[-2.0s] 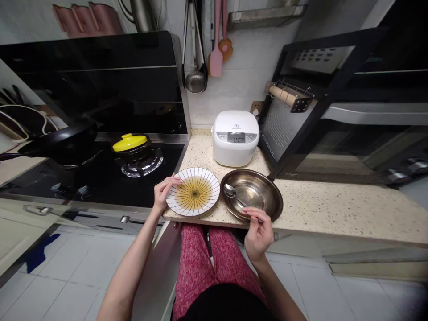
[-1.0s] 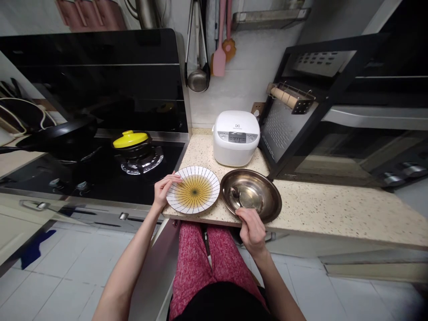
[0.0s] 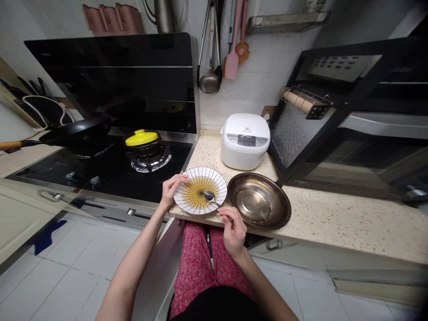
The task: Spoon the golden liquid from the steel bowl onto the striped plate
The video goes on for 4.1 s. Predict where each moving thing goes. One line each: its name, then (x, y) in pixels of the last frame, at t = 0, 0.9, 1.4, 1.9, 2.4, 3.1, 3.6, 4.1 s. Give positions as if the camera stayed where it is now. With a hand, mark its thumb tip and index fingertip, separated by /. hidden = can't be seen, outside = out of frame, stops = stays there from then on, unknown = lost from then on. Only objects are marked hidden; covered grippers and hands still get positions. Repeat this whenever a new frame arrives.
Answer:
right hand: (226, 215)/(220, 215) (222, 215)/(217, 212) (222, 216)/(216, 219) (223, 216)/(215, 220) (224, 215)/(217, 219) (226, 216)/(219, 219) (227, 215)/(219, 218) (238, 211)/(230, 214)

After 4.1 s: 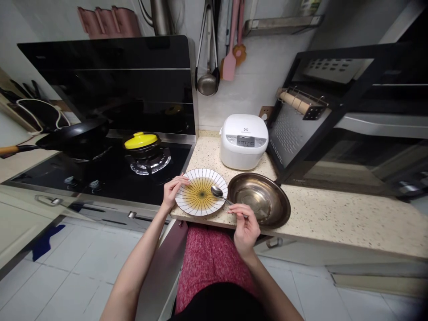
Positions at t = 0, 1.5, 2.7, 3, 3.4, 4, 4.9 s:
metal spoon: (223, 198) (242, 198) (219, 201) (225, 200) (245, 197) (256, 200) (249, 197)
right hand: (239, 212)/(232, 214) (252, 214)/(246, 213) (232, 212)/(225, 214) (241, 213)/(233, 215) (263, 215)/(255, 215) (265, 213)/(259, 212) (260, 215)/(254, 213)

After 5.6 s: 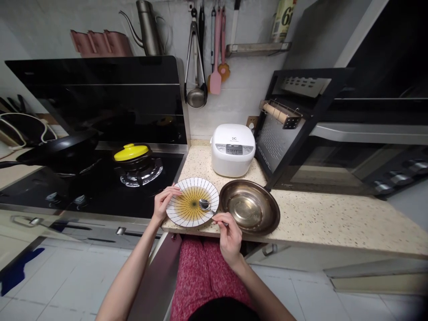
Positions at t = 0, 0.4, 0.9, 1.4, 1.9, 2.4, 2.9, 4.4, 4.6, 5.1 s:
metal spoon: (210, 210) (209, 211) (208, 210) (211, 209) (219, 208) (231, 206) (241, 207) (208, 212) (207, 211) (211, 210)
right hand: (221, 221)/(215, 223) (220, 221)/(214, 224) (222, 221)/(215, 224) (227, 221)/(220, 223) (237, 223)/(230, 225) (250, 224)/(242, 225) (250, 224)/(244, 223) (220, 222)/(213, 225) (221, 222)/(214, 225) (228, 221)/(220, 224)

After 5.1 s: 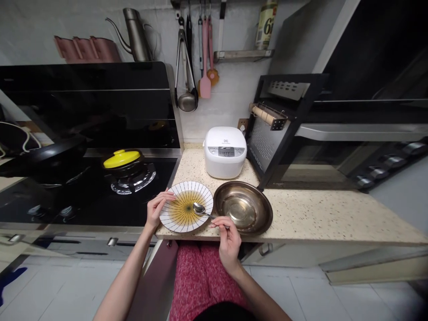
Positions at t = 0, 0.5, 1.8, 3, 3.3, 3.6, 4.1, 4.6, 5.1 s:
metal spoon: (205, 213) (206, 212) (237, 206) (241, 210) (238, 208) (225, 207) (203, 214) (202, 215) (205, 212)
right hand: (222, 224)/(215, 227) (224, 223)/(217, 226) (253, 219)/(246, 220) (242, 225)/(234, 223) (241, 226)/(234, 224) (238, 227)/(231, 226) (214, 228)/(206, 229) (213, 226)/(206, 229) (222, 224)/(214, 228)

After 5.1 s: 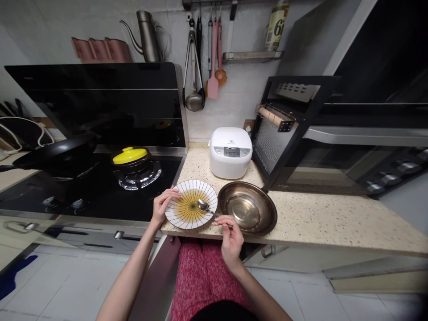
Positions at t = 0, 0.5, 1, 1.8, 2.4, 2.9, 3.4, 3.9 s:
metal spoon: (209, 210) (216, 208) (234, 205) (247, 207) (244, 210) (224, 207) (208, 211) (207, 212)
right hand: (226, 223)/(218, 226) (234, 223)/(227, 225) (253, 221)/(246, 222) (259, 221)/(254, 221) (246, 225)/(235, 223) (237, 226)/(229, 225) (218, 224)/(211, 226) (219, 222)/(212, 226)

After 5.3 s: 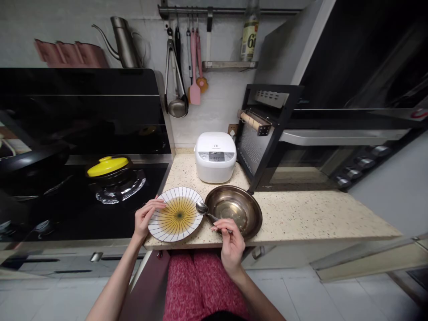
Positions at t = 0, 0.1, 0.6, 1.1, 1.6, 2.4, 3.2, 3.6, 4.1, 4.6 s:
metal spoon: (209, 214) (213, 213) (227, 212) (230, 215) (205, 217) (197, 220) stops
right hand: (225, 228)/(217, 230) (229, 227)/(221, 229) (240, 225)/(234, 227) (231, 233)/(219, 231) (217, 236)/(207, 237) (207, 230)/(200, 235) (206, 228)/(199, 234) (207, 226)/(200, 232) stops

